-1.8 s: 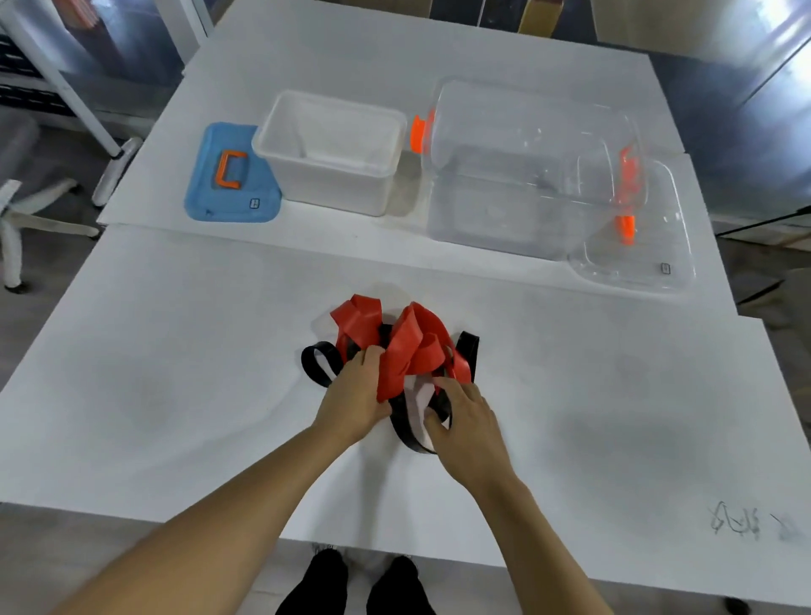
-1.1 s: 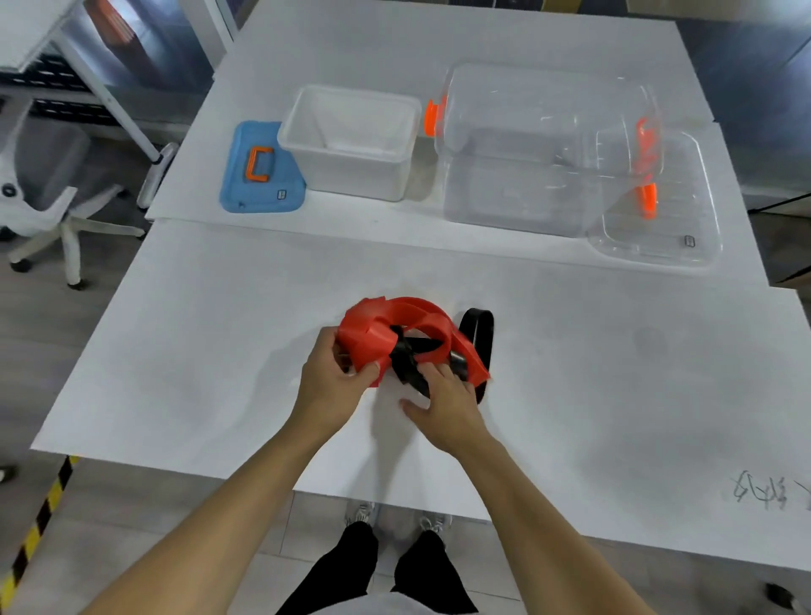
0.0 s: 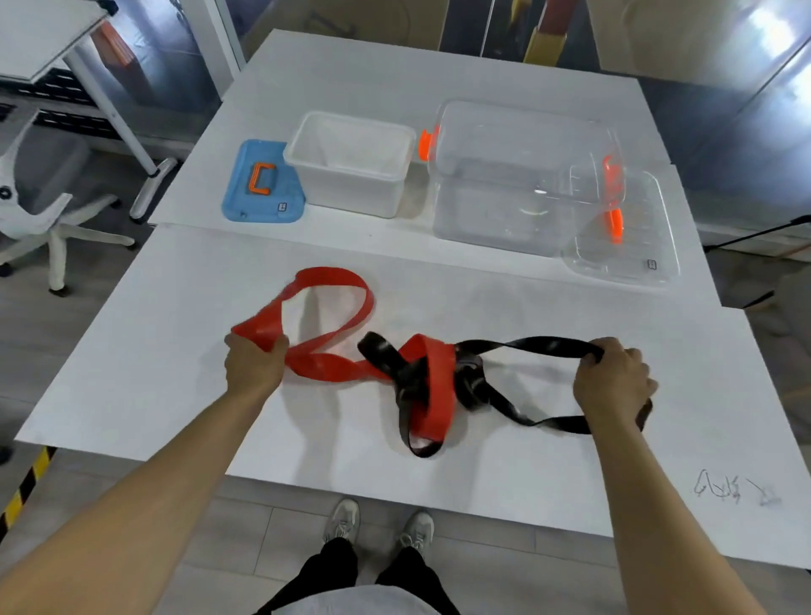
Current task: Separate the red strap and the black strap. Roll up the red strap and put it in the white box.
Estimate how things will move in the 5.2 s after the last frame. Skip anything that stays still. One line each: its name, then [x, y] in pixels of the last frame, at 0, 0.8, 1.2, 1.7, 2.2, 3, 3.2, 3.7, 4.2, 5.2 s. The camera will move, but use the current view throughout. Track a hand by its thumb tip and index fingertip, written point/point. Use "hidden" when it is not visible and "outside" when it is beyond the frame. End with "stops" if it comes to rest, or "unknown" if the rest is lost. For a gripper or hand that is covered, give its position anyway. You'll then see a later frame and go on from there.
red strap: [332, 365] [324, 369] [332, 360] [326, 350] [313, 352] [333, 359] [342, 359] [354, 385] [358, 350] [374, 364]
black strap: [475, 380] [476, 345] [488, 354] [464, 367] [458, 345] [478, 378] [493, 389] [534, 373] [586, 350] [614, 382]
left hand: [283, 339]/[246, 341] [396, 393]/[386, 376] [336, 385]/[348, 378] [275, 360]/[276, 349] [246, 315]/[244, 325] [399, 381]/[409, 344] [414, 396]/[412, 389] [353, 417]/[355, 415] [303, 383]/[292, 381] [344, 412]/[343, 402]
right hand: [597, 358]/[597, 350] [465, 388]/[462, 368] [446, 370]/[433, 336] [449, 372]/[461, 372] [475, 346]/[475, 354] [440, 348]/[445, 347] [464, 329]/[467, 334] [587, 265]/[561, 291] [645, 260]/[652, 293] [538, 367]/[548, 349]

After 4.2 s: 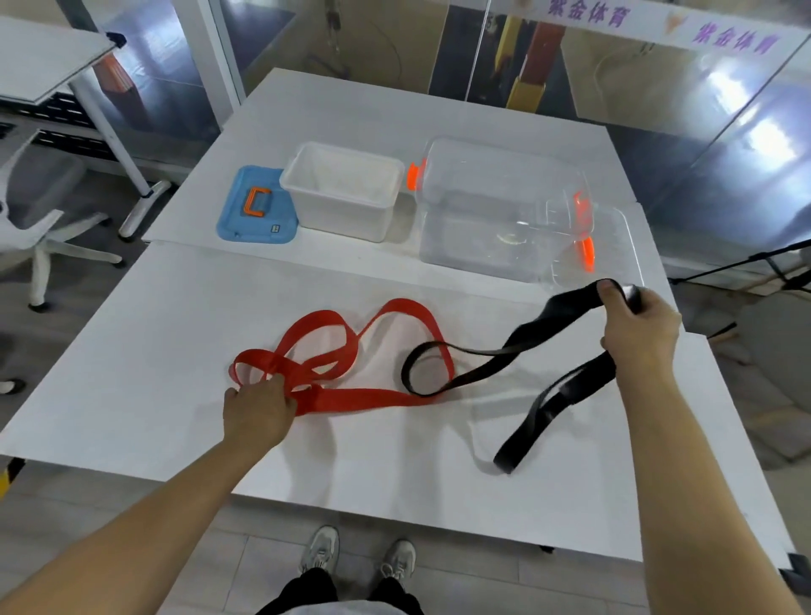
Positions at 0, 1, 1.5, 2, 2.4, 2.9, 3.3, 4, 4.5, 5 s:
red strap: [345, 363] [359, 378] [350, 364] [361, 380] [379, 363] [372, 367] [413, 333] [404, 215] [375, 253] [413, 267]
black strap: [551, 355] [580, 349] [619, 347] stops
left hand: [290, 394]/[280, 392] [330, 424]/[328, 414] [364, 401]/[364, 357] [366, 422]/[371, 388] [377, 369]/[376, 334] [406, 284]/[398, 280] [396, 138]/[367, 182] outside outside [297, 8]/[279, 60]
right hand: [604, 280]/[611, 309] [515, 382]/[525, 365] [444, 376]/[458, 368] [461, 374]/[455, 375] [452, 332]/[441, 310] [448, 262]/[423, 225] [451, 158]/[450, 158] [436, 102]/[398, 88] [328, 148]/[344, 92] [355, 139]/[351, 151]

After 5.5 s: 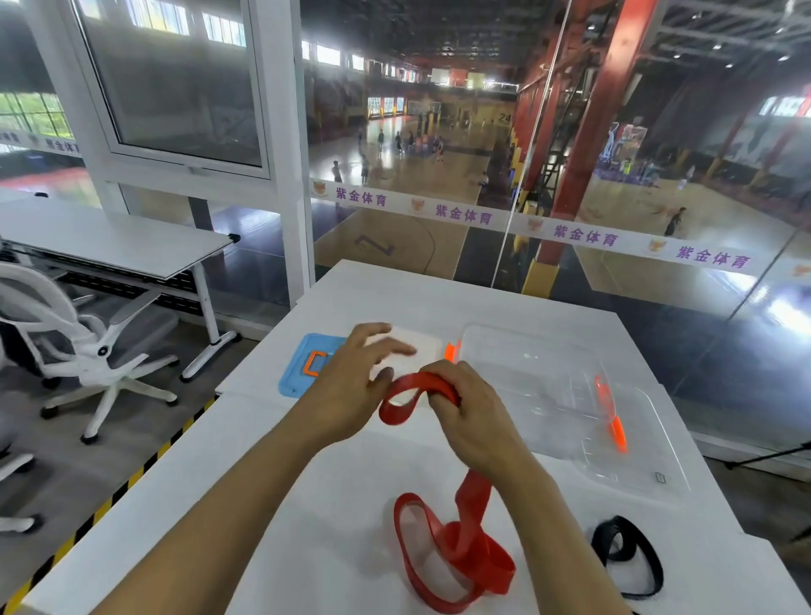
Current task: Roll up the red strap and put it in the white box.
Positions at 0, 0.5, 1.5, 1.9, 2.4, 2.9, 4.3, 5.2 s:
red strap: [469, 501] [457, 515] [467, 520] [466, 532] [421, 464] [451, 536] [454, 534] [443, 531]
left hand: [392, 360]/[410, 349] [402, 406]/[406, 416] [404, 422]/[414, 412] [400, 438]/[411, 422] [431, 415]/[428, 399] [421, 453]/[429, 436] [424, 449]/[427, 430] [422, 445]/[430, 434]
right hand: [431, 393]/[416, 377] [430, 415]/[409, 382] [412, 418]/[397, 389] [410, 437]/[397, 393] [398, 437]/[423, 384] [417, 461]/[389, 400] [410, 472]/[413, 401] [413, 478]/[403, 402]

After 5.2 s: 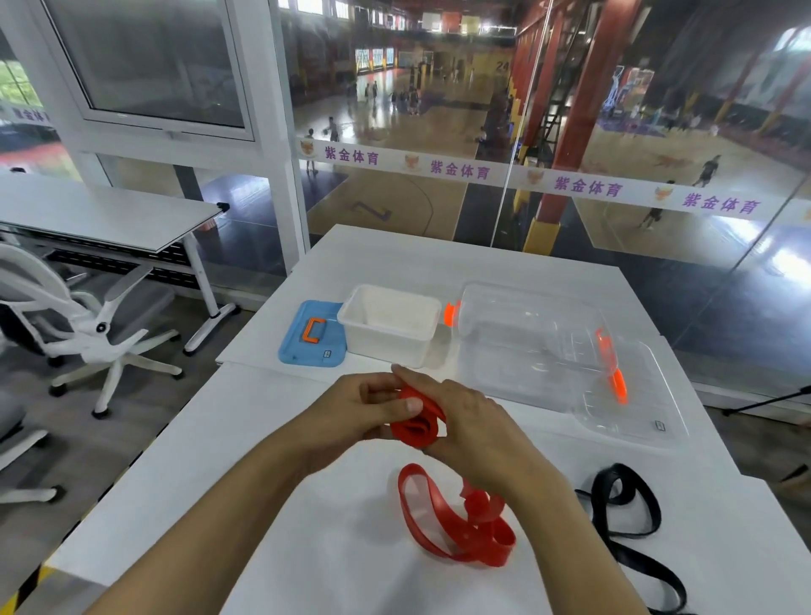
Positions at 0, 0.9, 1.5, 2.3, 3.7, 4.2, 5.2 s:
red strap: [444, 482] [425, 395] [412, 405] [425, 378] [429, 378] [413, 429] [405, 311]
left hand: [420, 400]/[428, 389] [406, 354]/[421, 356] [418, 385]/[423, 381] [426, 362]/[425, 356] [413, 354]/[420, 355] [424, 412]/[426, 396] [395, 290]/[393, 286]
right hand: [412, 433]/[399, 358] [394, 404]/[434, 330] [402, 430]/[397, 352] [392, 397]/[424, 330] [394, 402]/[439, 330] [412, 462]/[394, 359] [407, 364]/[439, 287]

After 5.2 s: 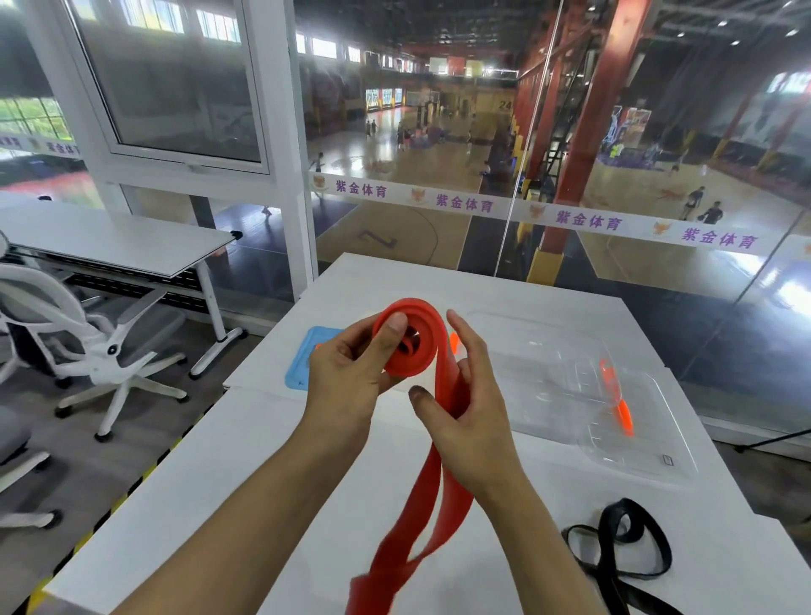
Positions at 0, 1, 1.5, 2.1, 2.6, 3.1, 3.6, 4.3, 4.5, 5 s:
red strap: [412, 340] [422, 343] [421, 385] [400, 434] [405, 380] [415, 412] [413, 423] [418, 397] [417, 408] [414, 439]
left hand: [403, 321]/[400, 316] [417, 328]/[407, 322] [416, 382]/[407, 378] [410, 417]/[413, 402] [392, 357]/[398, 354] [401, 389]/[409, 391] [427, 405]/[426, 393] [407, 370]/[412, 381] [401, 363]/[409, 390] [431, 418]/[427, 408]
right hand: [412, 390]/[443, 318] [392, 382]/[443, 310] [392, 414]/[420, 343] [416, 458]/[403, 386] [388, 425]/[435, 343] [403, 451]/[413, 364] [421, 457]/[419, 371] [391, 436]/[421, 371] [395, 449]/[418, 378] [418, 481]/[414, 382]

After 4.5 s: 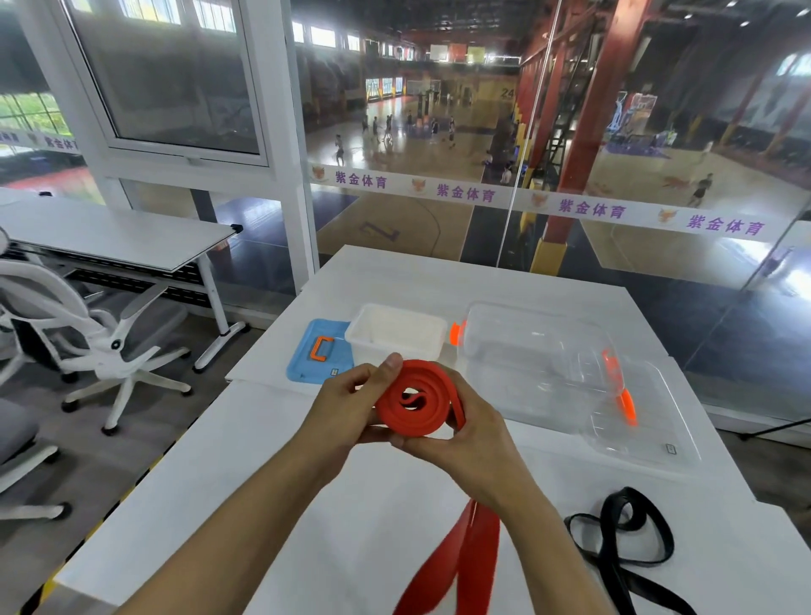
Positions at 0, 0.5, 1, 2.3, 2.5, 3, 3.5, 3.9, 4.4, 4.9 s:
red strap: [416, 399] [413, 430] [416, 388] [407, 404] [407, 388] [410, 393] [397, 423] [391, 388] [390, 387] [378, 418]
left hand: [399, 354]/[408, 381] [430, 409]/[426, 400] [425, 374]/[416, 352] [409, 375]/[414, 370] [398, 356]/[404, 354] [391, 364]/[402, 372] [412, 406]/[406, 390] [394, 363]/[386, 350] [376, 358]/[379, 361] [389, 372]/[389, 382]
right hand: [393, 440]/[416, 369] [417, 472]/[413, 373] [410, 443]/[425, 351] [428, 442]/[426, 372] [396, 442]/[437, 341] [392, 435]/[429, 352] [425, 457]/[413, 380] [416, 436]/[411, 376] [386, 422]/[420, 344] [413, 462]/[410, 399]

